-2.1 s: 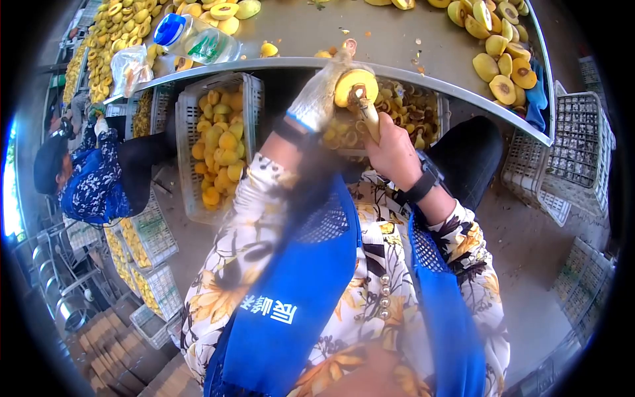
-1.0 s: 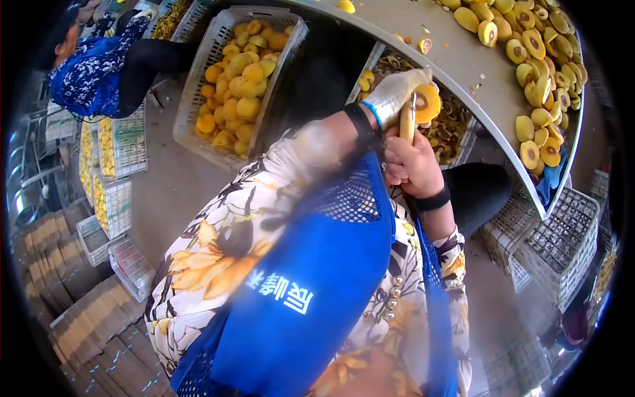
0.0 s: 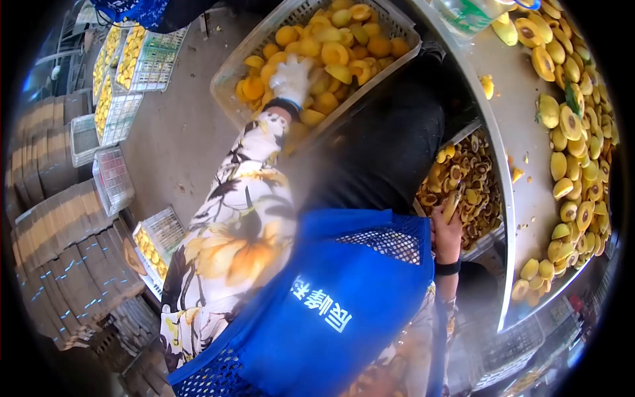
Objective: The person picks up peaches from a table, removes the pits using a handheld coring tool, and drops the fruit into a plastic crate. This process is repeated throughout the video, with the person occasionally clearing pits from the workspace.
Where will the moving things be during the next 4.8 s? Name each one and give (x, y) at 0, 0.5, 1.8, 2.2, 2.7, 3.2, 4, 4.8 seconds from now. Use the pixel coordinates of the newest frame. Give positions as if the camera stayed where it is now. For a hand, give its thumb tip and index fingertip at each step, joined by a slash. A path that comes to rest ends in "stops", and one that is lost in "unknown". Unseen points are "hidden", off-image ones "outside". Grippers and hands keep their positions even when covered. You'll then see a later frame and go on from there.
wooden-handled coring tool: (450, 206) (445, 193) hidden (452, 181) (451, 182) (456, 182) hidden (458, 189)
greenish-yellow peach half: hidden hidden (355, 156) (355, 156) (355, 156) (355, 156) hidden (404, 39)
left hand: (316, 74)/(310, 60) (336, 84)/(331, 51) (374, 24)/(374, 8) (395, 50)/(400, 44) (382, 51)/(380, 51) (373, 50)/(370, 37) (349, 174)/(343, 166) (399, 31)/(400, 34)
right hand: (437, 211)/(437, 210) (429, 202)/(431, 202) (441, 185)/(442, 183) (441, 179)/(450, 175) (437, 183)/(443, 177) (444, 184)/(452, 177) (437, 199)/(462, 194) (431, 200)/(454, 181)

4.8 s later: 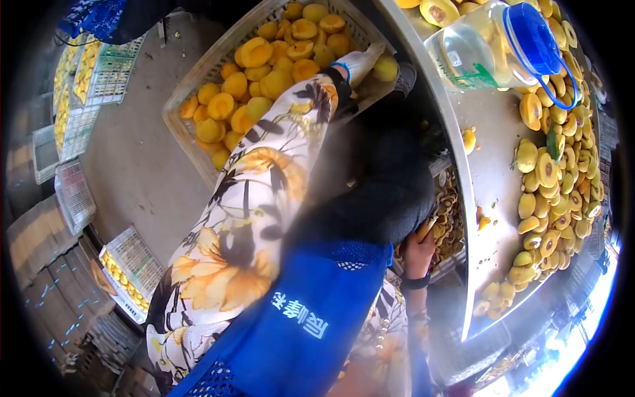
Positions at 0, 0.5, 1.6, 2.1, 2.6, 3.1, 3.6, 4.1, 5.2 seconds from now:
left hand: (382, 63)/(382, 64) (380, 86)/(376, 80) (376, 85)/(378, 83) (366, 77)/(367, 73) (375, 87)/(378, 77) (330, 99)/(328, 99) (318, 112)/(315, 112) (309, 137)/(325, 117) (358, 83)/(361, 76)
right hand: (398, 238)/(422, 220) (413, 227)/(418, 218) (407, 233)/(416, 220) (397, 231)/(413, 217) (399, 224)/(412, 212) (393, 238)/(410, 219) (406, 237)/(419, 224) (407, 240)/(419, 227) (417, 237)/(426, 234)

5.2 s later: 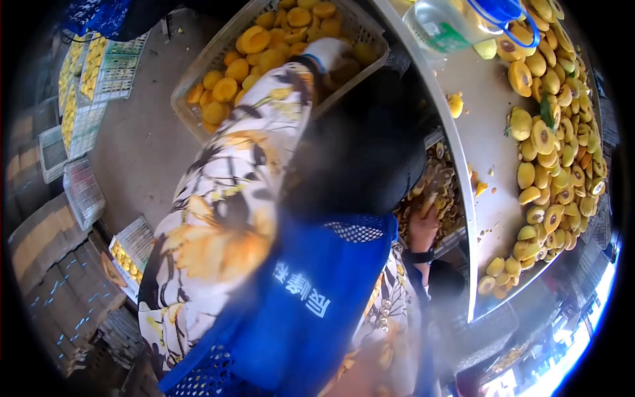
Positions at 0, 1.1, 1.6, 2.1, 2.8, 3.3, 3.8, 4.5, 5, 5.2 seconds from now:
wooden-handled coring tool: (429, 201) (409, 192) (412, 197) (411, 200) (408, 201) (410, 198) (413, 187) (407, 204) (412, 199) (408, 192)
left hand: (348, 60)/(351, 54) (305, 126)/(311, 111) (295, 118)/(299, 110) (321, 85)/(323, 78) (328, 73)/(333, 61) (331, 82)/(329, 78) (343, 83)/(339, 79) (286, 123)/(286, 119) (303, 122)/(304, 119) (303, 119)/(304, 115)
right hand: (414, 206)/(424, 203) (396, 194)/(404, 187) (396, 201)/(406, 197) (395, 205)/(406, 198) (396, 204)/(402, 203) (398, 202)/(403, 201) (400, 191)/(408, 187) (395, 206)/(403, 202) (398, 206)/(402, 198) (392, 198)/(399, 190)

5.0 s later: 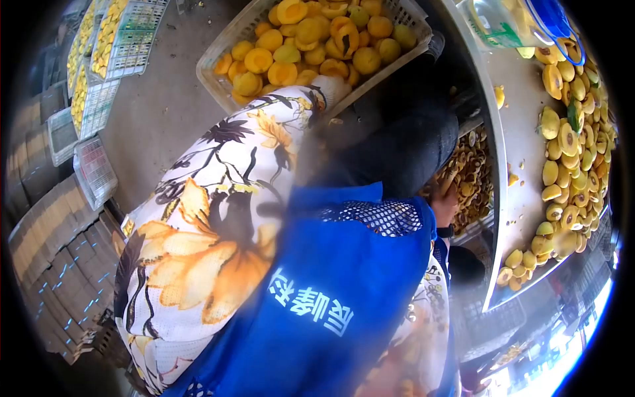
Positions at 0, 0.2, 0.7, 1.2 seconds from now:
left hand: (341, 98)/(341, 96) (343, 95)/(343, 92) (295, 123)/(295, 109) (279, 132)/(277, 119)

